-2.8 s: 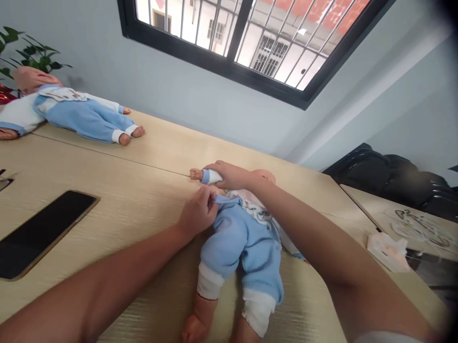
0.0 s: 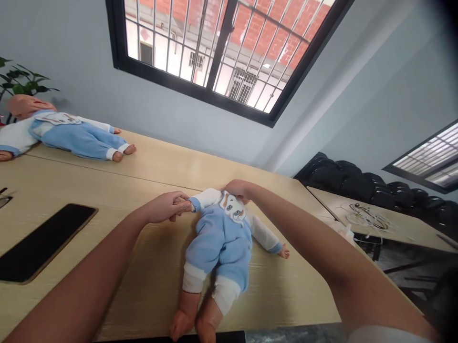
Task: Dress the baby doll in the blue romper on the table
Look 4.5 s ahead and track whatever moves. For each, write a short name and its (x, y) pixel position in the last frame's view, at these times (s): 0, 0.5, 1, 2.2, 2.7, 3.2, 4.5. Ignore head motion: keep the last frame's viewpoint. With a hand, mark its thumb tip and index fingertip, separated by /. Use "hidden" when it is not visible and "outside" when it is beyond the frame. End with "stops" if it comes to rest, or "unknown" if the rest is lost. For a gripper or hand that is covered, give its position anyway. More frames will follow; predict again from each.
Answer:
baby doll in white shirt: (226, 223) (225, 224) (223, 225) (232, 229) (235, 229) (234, 230) (232, 233)
blue romper with animal bib: (223, 239) (220, 239) (220, 239) (231, 241) (235, 240) (235, 243) (232, 246)
left hand: (191, 204)/(191, 204) (186, 209)/(180, 212) unknown
right hand: (223, 191)/(229, 192) (251, 207)/(250, 211) (272, 249)/(269, 240) (250, 231)/(251, 227) (286, 238)/(283, 234) (254, 226)/(248, 219) (255, 227)/(253, 228)

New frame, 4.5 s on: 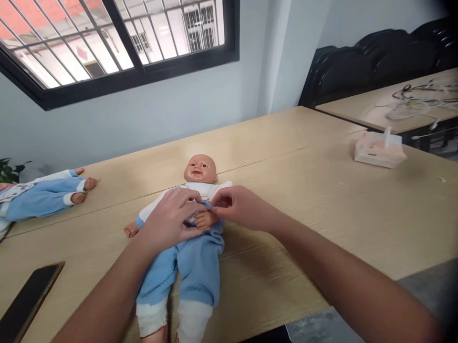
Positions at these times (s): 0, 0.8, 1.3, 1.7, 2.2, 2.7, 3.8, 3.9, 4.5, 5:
baby doll in white shirt: (191, 229) (192, 231) (193, 232) (192, 232) (194, 233) (197, 229) (200, 229) (202, 226) (204, 219) (208, 211)
blue romper with animal bib: (186, 250) (186, 252) (185, 253) (185, 255) (187, 261) (186, 254) (193, 258) (195, 256) (205, 245) (209, 234)
left hand: (202, 220)/(205, 211) (202, 223)/(206, 213) (201, 223)/(206, 212) (205, 231)/(217, 216) (198, 248)/(212, 241) (178, 213)/(178, 197) (207, 240)/(217, 229) (216, 247)/(230, 240) (263, 229)/(265, 231) (158, 264)/(160, 260)
right hand: (214, 211)/(213, 212) (216, 203)/(217, 203) (225, 206)/(233, 213) (223, 189)/(231, 198) (227, 186)/(233, 193) (226, 193)/(224, 194) (230, 194)/(230, 194) (233, 192)/(231, 190) (236, 195)/(230, 186) (238, 186)/(237, 174)

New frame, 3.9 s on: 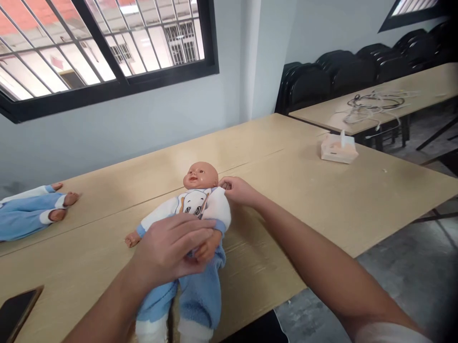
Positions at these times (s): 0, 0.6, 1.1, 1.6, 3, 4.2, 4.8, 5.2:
baby doll in white shirt: (192, 229) (194, 223) (197, 216) (189, 224) (183, 234) (186, 229) (186, 222) (192, 218)
blue romper with animal bib: (186, 257) (195, 246) (198, 235) (199, 230) (192, 242) (194, 242) (188, 244) (199, 232)
left hand: (204, 244)/(215, 235) (247, 225)/(249, 227) (150, 269)/(152, 265) (172, 298)/(174, 293) outside outside (146, 225)/(151, 218) (148, 226)/(152, 213)
right hand: (219, 194)/(218, 193) (222, 196)/(216, 189) (223, 188)/(221, 177) outside (225, 302)/(217, 288) (240, 320)/(239, 327) (202, 254)/(199, 260) (175, 206)/(171, 190)

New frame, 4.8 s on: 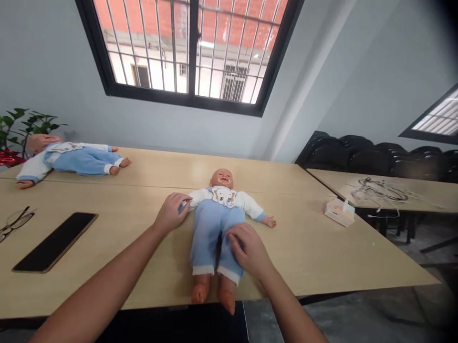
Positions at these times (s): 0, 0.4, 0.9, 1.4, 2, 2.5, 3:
baby doll in white shirt: (219, 212) (219, 211) (223, 211) (223, 209) (224, 208) (225, 208) (303, 176)
blue romper with animal bib: (218, 226) (219, 224) (222, 225) (221, 224) (223, 222) (224, 220) (296, 180)
left hand: (189, 202)/(192, 200) (184, 204)/(186, 197) (191, 198)/(192, 197) (211, 186)/(214, 189) (199, 211)/(200, 211) (198, 200)/(200, 199) (190, 215)/(180, 222)
right hand: (231, 233)/(226, 237) (211, 198)/(211, 186) (239, 194)/(237, 193) (243, 204)/(240, 212) (244, 211)/(242, 212) (242, 191)/(242, 191) (207, 250)/(199, 231)

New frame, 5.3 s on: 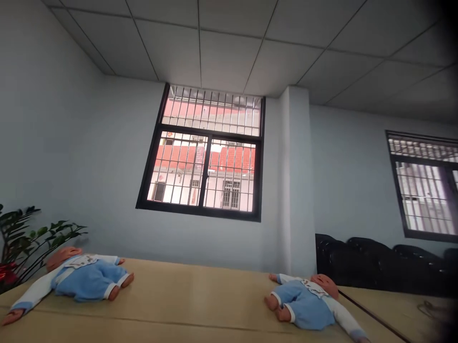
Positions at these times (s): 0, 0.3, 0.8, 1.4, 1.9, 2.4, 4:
baby doll in white shirt: (311, 299) (311, 299) (311, 299) (311, 299) (311, 299) (311, 299) (292, 300)
left hand: (171, 327)/(173, 316) (127, 280)/(132, 272) (105, 261)/(110, 255) (152, 326)/(154, 313) outside outside outside

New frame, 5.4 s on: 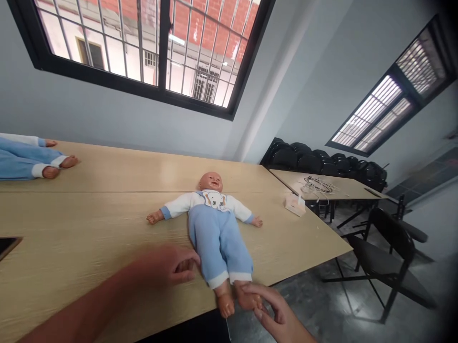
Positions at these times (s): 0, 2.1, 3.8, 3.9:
baby doll in white shirt: (213, 217) (215, 212) (188, 228) (188, 230)
blue romper with animal bib: (217, 232) (216, 227) (182, 247) (182, 248)
left hand: (193, 277)/(197, 269) (194, 215)/(192, 208) (198, 195)/(197, 203) (198, 196)/(196, 205)
right hand: (257, 309)/(244, 289) (214, 182)/(212, 185) unknown

